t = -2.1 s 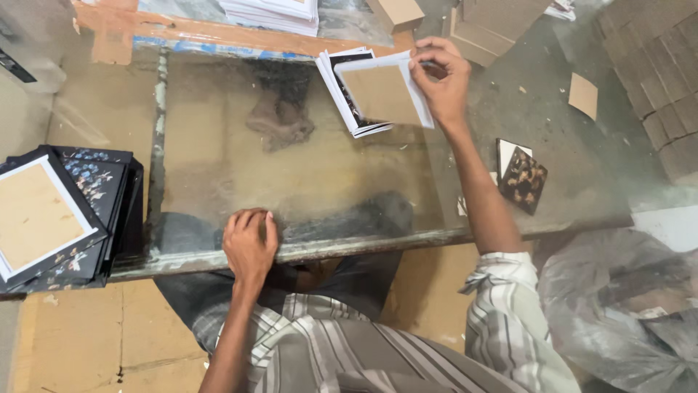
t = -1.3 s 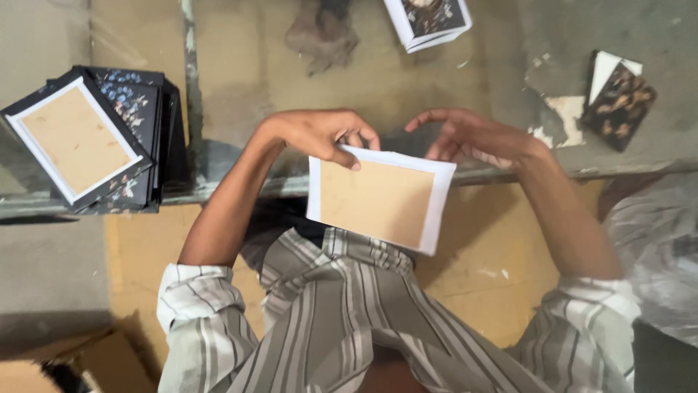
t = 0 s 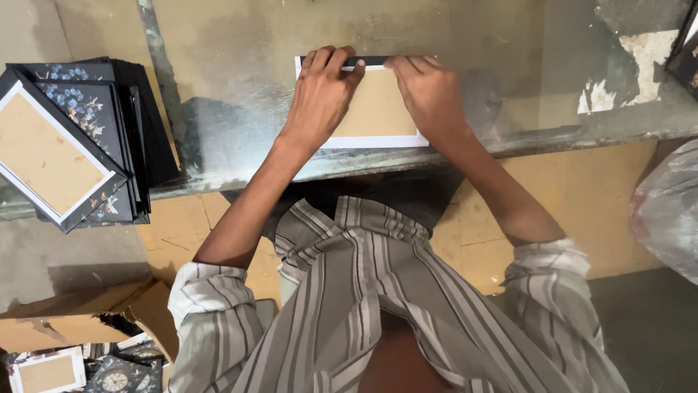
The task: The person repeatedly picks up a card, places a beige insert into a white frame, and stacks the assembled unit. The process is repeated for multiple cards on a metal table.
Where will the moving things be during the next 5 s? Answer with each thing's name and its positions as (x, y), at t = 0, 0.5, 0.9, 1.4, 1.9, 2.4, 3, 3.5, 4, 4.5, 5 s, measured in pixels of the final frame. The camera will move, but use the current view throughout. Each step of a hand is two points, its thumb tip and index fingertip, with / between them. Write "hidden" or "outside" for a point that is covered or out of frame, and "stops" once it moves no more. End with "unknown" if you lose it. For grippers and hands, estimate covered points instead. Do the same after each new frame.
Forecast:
beige board card wrapped in dark floral clock-print paper: (365, 103) (360, 107) (357, 109) (355, 111) (365, 109) (385, 125) (380, 120) (374, 120) (383, 110) (405, 131) (393, 139)
left hand: (355, 79)/(357, 69) (345, 87)/(353, 79) (388, 105)/(362, 74) (336, 109)/(287, 59) (365, 68)/(341, 50) (353, 139)/(354, 121) (345, 110)/(378, 80) (355, 113)/(372, 78) (372, 103)/(358, 54) (377, 137)/(367, 146) (358, 85)/(376, 105)
right hand: (396, 75)/(391, 66) (370, 96)/(364, 74) (378, 120)/(424, 60) (368, 118)/(419, 63) (348, 136)/(435, 69) (411, 151)/(410, 131) (406, 108)/(405, 81) (396, 115)/(388, 80) (362, 148)/(426, 74) (424, 124)/(444, 88) (436, 90)/(422, 95)

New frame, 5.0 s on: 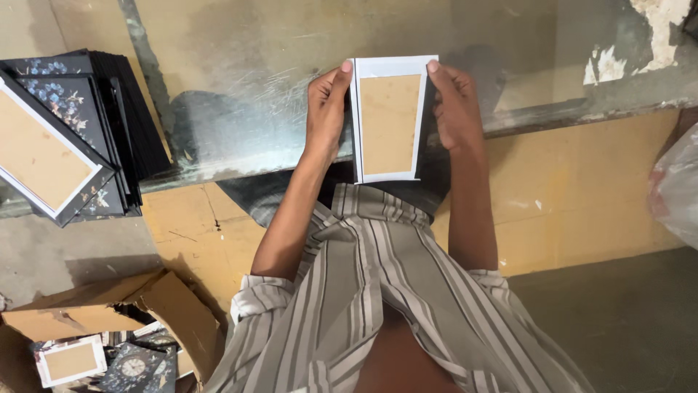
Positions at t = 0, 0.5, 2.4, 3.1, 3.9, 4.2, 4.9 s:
beige board card wrapped in dark floral clock-print paper: (389, 120) (377, 108) (333, 109) (338, 113) (392, 89) (371, 104) (352, 105)
left hand: (347, 65)/(369, 85) (354, 54)/(360, 53) (408, 23)/outside (370, 54)/(330, 58) (351, 150)/(353, 123) (342, 125)/(336, 90) (294, 79)/(312, 93)
right hand: (432, 66)/(418, 73) (412, 52)/(404, 53) (343, 97)/(414, 21) (338, 153)/(401, 70) (453, 65)/(435, 63) (423, 58)/(403, 57) (408, 61)/(389, 79)

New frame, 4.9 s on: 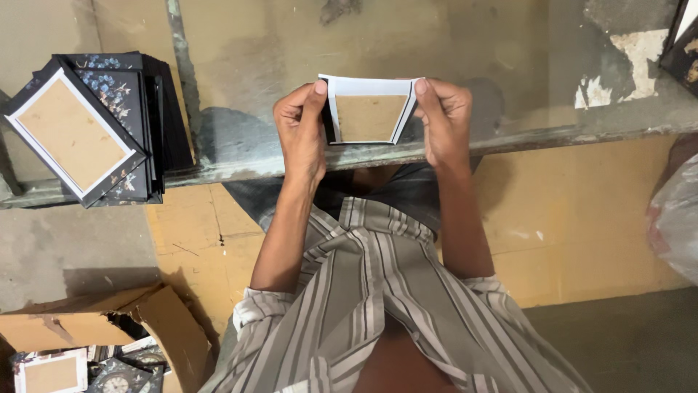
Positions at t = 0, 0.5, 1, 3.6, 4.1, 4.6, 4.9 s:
beige board card wrapped in dark floral clock-print paper: (369, 112) (379, 141) (366, 141) (337, 141) (337, 141) (182, 143) (74, 144)
left hand: (319, 85)/(333, 99) (334, 108)/(346, 91) (322, 103)/(329, 95) unknown
right hand: (420, 77)/(402, 93) (415, 83)/(404, 81) (405, 111)/(393, 90) (350, 140)/(396, 74) (345, 181)/(376, 101) (368, 136)/(412, 95) (364, 143)/(396, 103)

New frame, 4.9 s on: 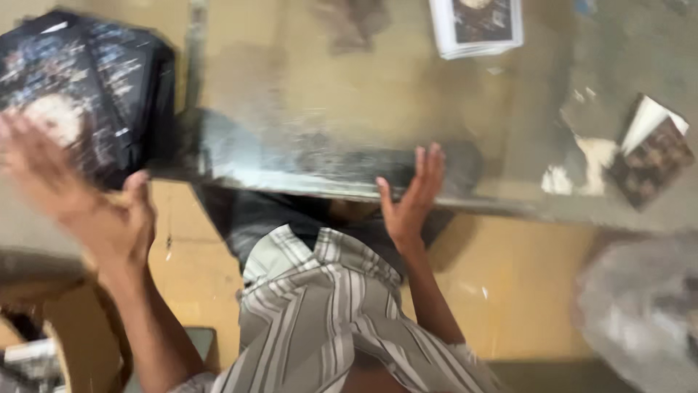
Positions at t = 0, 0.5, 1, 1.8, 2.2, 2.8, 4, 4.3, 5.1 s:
beige board card wrapped in dark floral clock-print paper: (477, 13) (509, 15) outside outside outside (521, 158) (407, 115) (403, 113) (399, 108)
left hand: (143, 166)/(48, 121) (344, 128)/(340, 110) (338, 126)/(338, 116) (336, 124)/(336, 118) (332, 125)/(333, 121) (402, 147)/(453, 91) (363, 98)/(389, 77) (374, 106)/(377, 90) (366, 112)/(373, 104)
right hand: (380, 173)/(423, 144) (471, 31)/(482, 22) (492, 20)/(497, 20) (536, 4)/(524, 8) outside (517, 128)/(512, 131) (423, 103)/(425, 81) (422, 106)/(415, 88) (389, 136)/(424, 90)

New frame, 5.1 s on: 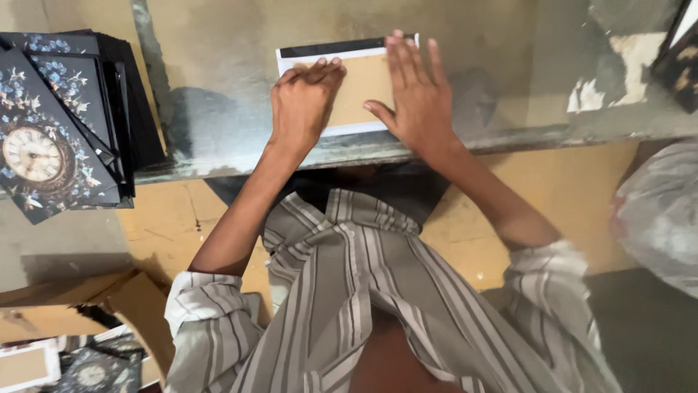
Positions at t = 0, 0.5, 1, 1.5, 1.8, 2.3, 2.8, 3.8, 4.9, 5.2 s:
beige board card wrapped in dark floral clock-print paper: (352, 87) (359, 85) (367, 93) (385, 79) (370, 135) (370, 91) (370, 96) (394, 129) (383, 121) (366, 125)
left hand: (332, 85)/(337, 73) (307, 100)/(255, 51) (337, 75)/(320, 79) (342, 123)/(352, 108) (301, 131)/(330, 28) (332, 88)/(362, 48) (344, 101)/(357, 69) (369, 137)/(357, 143) (356, 71)/(357, 66) (350, 92)/(351, 34)
right hand: (363, 106)/(393, 43) (385, 101)/(441, 50) (359, 129)/(444, 46) (382, 133)/(407, 81) (416, 156)/(419, 144) (401, 76)/(391, 46) (379, 98)/(386, 50) (419, 113)/(441, 64) (407, 74)/(405, 60) (394, 73)/(393, 65)

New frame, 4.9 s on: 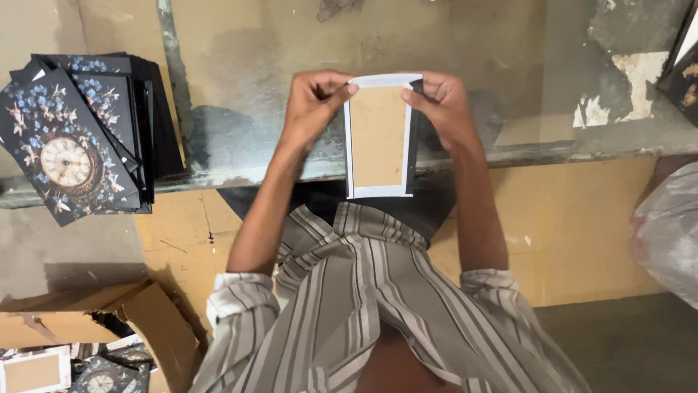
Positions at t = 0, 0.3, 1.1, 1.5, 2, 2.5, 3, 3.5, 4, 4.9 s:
beige board card wrapped in dark floral clock-print paper: (380, 135) (363, 139) (361, 137) (350, 142) (345, 138) (373, 73) (381, 103) (384, 108) (371, 127) (344, 145)
left hand: (353, 89)/(354, 83) (346, 108)/(347, 54) (398, 44)/(401, 20) (397, 53)/(402, 36) (394, 16)/(393, 8) (335, 46)/(338, 31) (344, 76)/(362, 88) (338, 66)/(354, 78) (338, 83)/(343, 78) (332, 126)/(336, 114)
right hand: (401, 91)/(400, 78) (390, 90)/(389, 82) (367, 129)/(375, 96) (354, 127)/(431, 65) (342, 151)/(421, 87) (399, 141)/(482, 109) (435, 95)/(420, 83) (441, 75)/(421, 91) (401, 91)/(399, 80) (349, 141)/(348, 98)

